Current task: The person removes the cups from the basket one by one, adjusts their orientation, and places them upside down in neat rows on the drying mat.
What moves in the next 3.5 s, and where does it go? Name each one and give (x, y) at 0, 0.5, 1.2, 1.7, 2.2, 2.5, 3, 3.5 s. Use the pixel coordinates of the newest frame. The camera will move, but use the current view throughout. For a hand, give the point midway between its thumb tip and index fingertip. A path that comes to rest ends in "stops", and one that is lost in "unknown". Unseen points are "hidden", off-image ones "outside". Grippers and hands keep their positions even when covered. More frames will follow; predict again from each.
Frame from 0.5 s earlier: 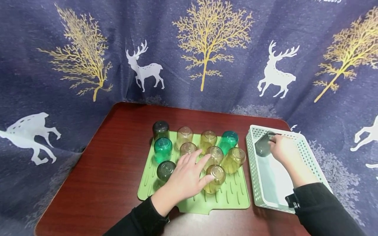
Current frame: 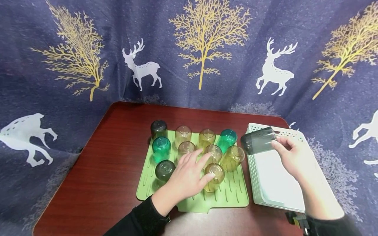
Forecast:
dark gray translucent cup: (259, 141) (242, 164) (234, 172) (239, 176) stops
left hand: (211, 163) (220, 167) (228, 176) (240, 177) (240, 181) (240, 182) (240, 176) (239, 175)
right hand: (274, 143) (258, 168) (248, 174) (258, 166) (259, 168) (257, 166) (251, 172) (250, 173)

